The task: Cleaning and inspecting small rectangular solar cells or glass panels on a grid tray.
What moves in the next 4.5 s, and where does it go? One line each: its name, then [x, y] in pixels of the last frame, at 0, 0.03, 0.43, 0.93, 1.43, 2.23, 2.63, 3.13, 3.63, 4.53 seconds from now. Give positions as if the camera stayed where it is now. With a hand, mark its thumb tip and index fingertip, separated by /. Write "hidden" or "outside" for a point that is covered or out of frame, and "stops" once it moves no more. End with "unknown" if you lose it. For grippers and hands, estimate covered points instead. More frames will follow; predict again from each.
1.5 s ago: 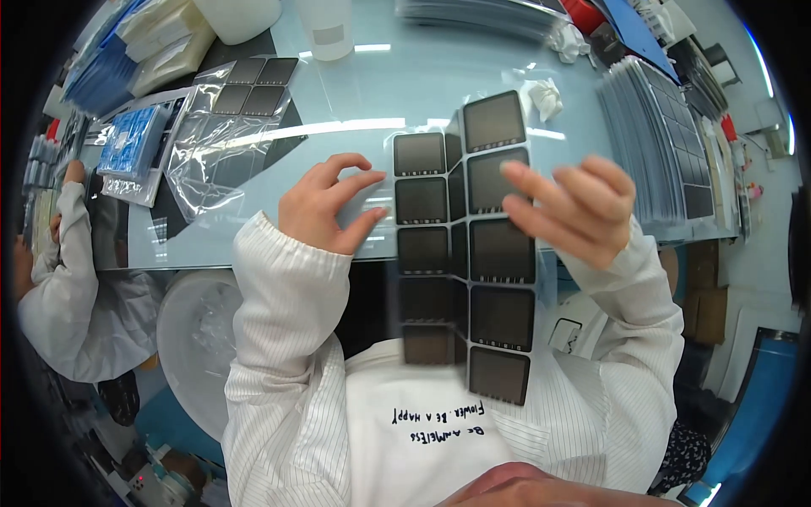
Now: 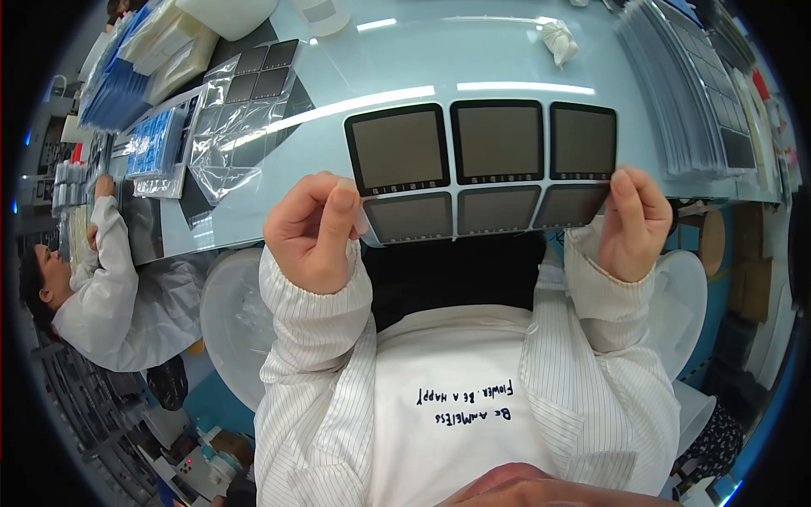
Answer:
clear sheet with grid of dark panels: [482, 184] [487, 187] [529, 198] [532, 199] [496, 210] [448, 210] [429, 200] [470, 182] [475, 190] [554, 198]
small dark rectangular panel: hidden hidden hidden hidden hidden hidden hidden [451, 251] [453, 268] [523, 278]
left hand: [343, 187]/[355, 198] [344, 191]/[356, 203] [374, 210]/[378, 221] [374, 219]/[377, 226] [331, 218]/[343, 228] [284, 203]/[300, 206] [269, 200]/[289, 200] [317, 207]/[328, 210] [315, 209]/[329, 211] [395, 242]/[398, 248]
right hand: [608, 184]/[598, 170] [614, 186]/[606, 170] [647, 196]/[641, 175] [646, 190]/[638, 176] [628, 200]/[619, 193] [594, 217]/[591, 215] [584, 208]/[574, 194] [661, 151]/[652, 125] [649, 163]/[641, 132] [686, 169]/[676, 139]

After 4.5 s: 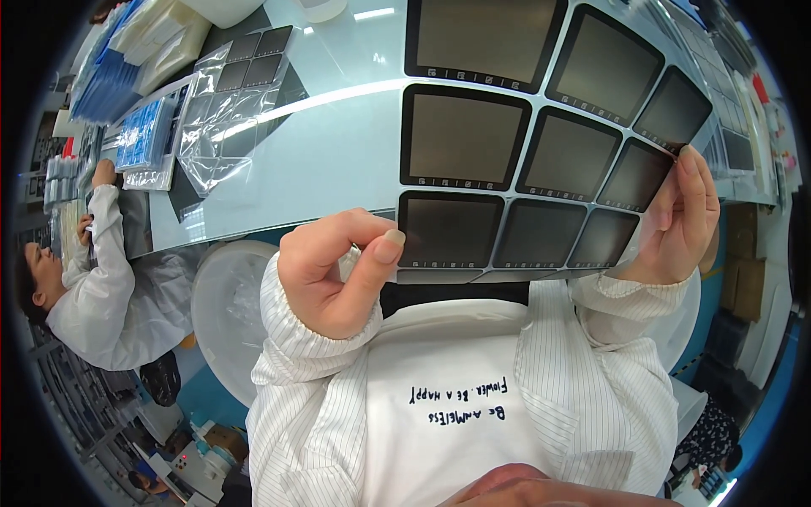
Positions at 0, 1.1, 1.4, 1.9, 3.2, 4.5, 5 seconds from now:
clear sheet with grid of dark panels: [555, 193] [514, 160] [513, 163] [470, 142] [486, 73] [611, 98] [555, 102]
small dark rectangular panel: [522, 275] [479, 240] [477, 242] [450, 227] [470, 157] [602, 119] [555, 102]
left hand: [389, 237]/[391, 243] [338, 219]/[346, 221] [336, 221]/[344, 222] [298, 211]/[311, 207] [296, 215]/[310, 207] [385, 180]/[370, 223] [312, 171]/[332, 192]
right hand: [688, 167]/[678, 135] [716, 149]/[706, 106] [715, 136]/[703, 90] [696, 111]/[683, 67] unknown

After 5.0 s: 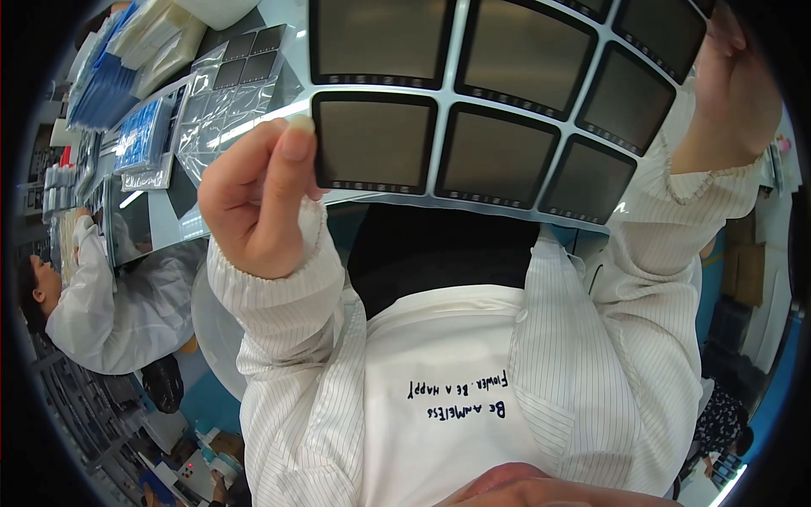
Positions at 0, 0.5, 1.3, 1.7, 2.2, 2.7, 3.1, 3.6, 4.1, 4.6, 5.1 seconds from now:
clear sheet with grid of dark panels: [526, 57] [454, 52] [449, 70] [439, 65] [443, 71] [433, 62] [424, 55] [433, 72] [429, 81] [422, 69] [423, 71]
small dark rectangular panel: [526, 57] [453, 82] [467, 132] [467, 140] [468, 152] [460, 166] [457, 172] [453, 170] [454, 150] [444, 136] [434, 139]
left hand: [298, 131]/[318, 156] [263, 147]/[288, 136] [351, 151]/[352, 186] [354, 166]/[346, 201] [357, 178]/[343, 210] [356, 203]/[347, 226] [353, 210]/[343, 232] [348, 202]/[332, 225] [372, 178]/[356, 201] [448, 148]/[400, 170] [431, 135]/[401, 167]

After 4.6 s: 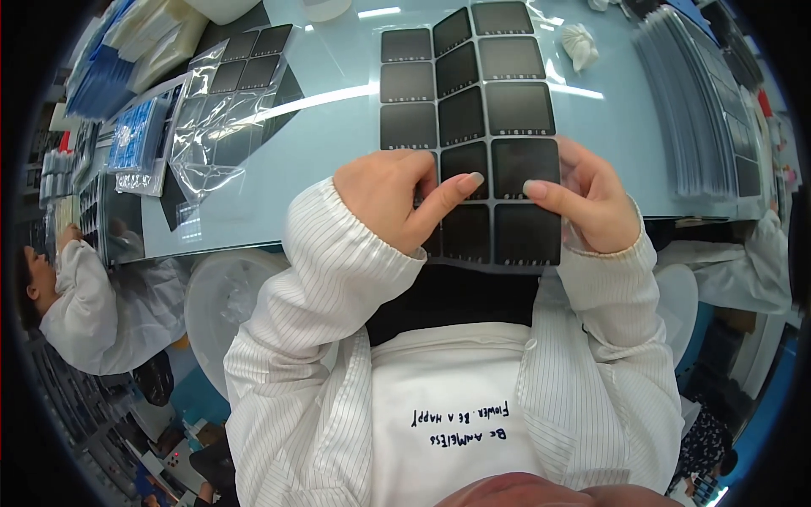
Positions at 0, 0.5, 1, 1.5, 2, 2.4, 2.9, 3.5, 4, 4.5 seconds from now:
clear sheet with grid of dark panels: [464, 120] [457, 122] [472, 105] [475, 105] [474, 104] [472, 109] [433, 94] stops
small dark rectangular panel: [464, 169] [453, 171] [344, 248] hidden hidden hidden hidden hidden hidden hidden
clear plastic film with a few panels: [226, 114] [226, 114] [226, 114] [226, 114] [226, 114] [235, 97] [234, 122] [303, 214] [399, 143] [345, 160]
small dark rectangular panel: [227, 76] [227, 76] [227, 76] [227, 76] [227, 76] [227, 76] [229, 97] [256, 104] [323, 125] [261, 138]
left hand: [468, 185]/[414, 200] [451, 169]/[415, 196] [317, 233]/[314, 264] [262, 206]/[276, 210] [218, 181]/[230, 155] [244, 87]/[191, 87] [205, 103]/[182, 98] [249, 188]/[273, 177] [379, 220]/[343, 226] [320, 196]/[359, 182]
right hand: [523, 191]/[513, 155] [511, 183]/[502, 141] [540, 160]/[543, 127] [538, 167]/[543, 125] [547, 167]/[554, 122] [557, 189]/[567, 137] [613, 189]/[626, 146] [339, 268]/[367, 75] [386, 223]/[390, 126] [360, 222]/[351, 154]

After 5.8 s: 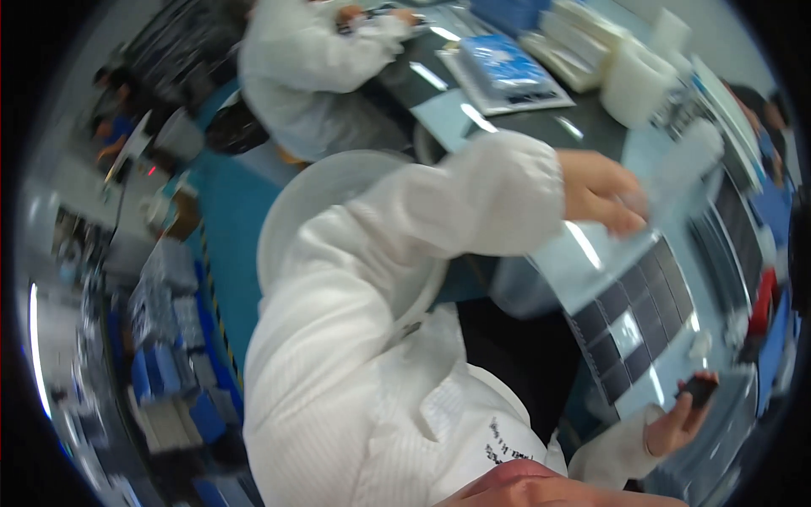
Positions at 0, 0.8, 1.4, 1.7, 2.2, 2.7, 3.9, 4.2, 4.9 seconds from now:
clear sheet with grid of dark panels: [634, 317] [634, 317] [634, 317] [634, 317] [632, 306] [627, 315] [723, 453] [722, 447] [728, 436]
clear plastic film with a few panels: [596, 234] [572, 162] stops
small dark rectangular panel: [697, 390] [632, 348] [625, 327] [631, 334] [618, 327] [613, 338] [718, 475] [711, 473] hidden
left hand: [637, 229]/[634, 230] [578, 111]/[568, 59] [594, 273]/[624, 266] [592, 270]/[624, 263] [594, 271]/[623, 265] [588, 270]/[619, 266] [589, 267]/[614, 264] [589, 267]/[611, 264] [591, 271]/[607, 266]
right hand: [692, 399]/[712, 377] [613, 358]/[642, 341] [606, 344]/[626, 333] [600, 375]/[624, 365] [587, 369]/[564, 365] [580, 381]/[560, 379] unknown

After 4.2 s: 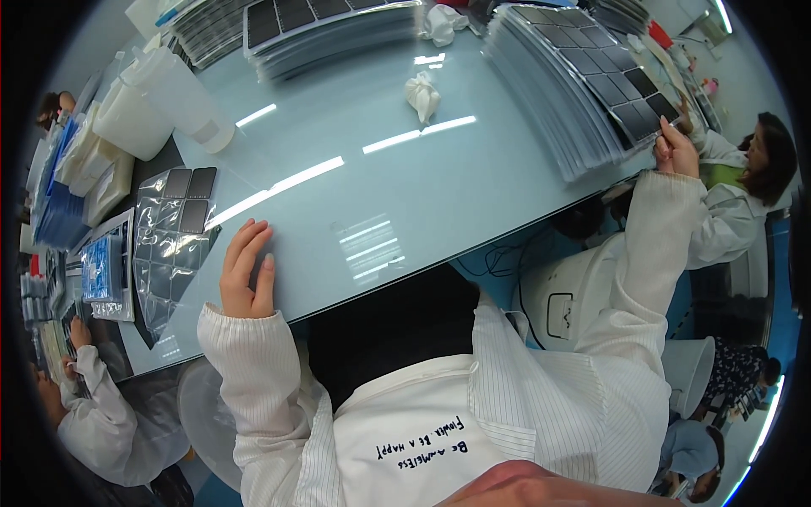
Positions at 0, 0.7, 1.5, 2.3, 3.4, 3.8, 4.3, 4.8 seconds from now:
clear sheet with grid of dark panels: [323, 13] [323, 13] [313, 112] [342, 272] [408, 270] [393, 282] [362, 300] [331, 305]
left hand: [265, 261]/[267, 231] [269, 260]/[270, 236] [282, 254]/[295, 234] [263, 273]/[257, 241] [320, 325]/[309, 321] [305, 330]/[294, 327] [269, 338]/[263, 334] [242, 334]/[238, 329]
right hand: [664, 115]/[663, 127] [431, 39]/[438, 7] [391, 75]/[366, 72] [451, 199]/[445, 179] [526, 216]/[509, 221] [518, 229]/[504, 236] [489, 247]/[482, 255] [465, 266]/[461, 270]

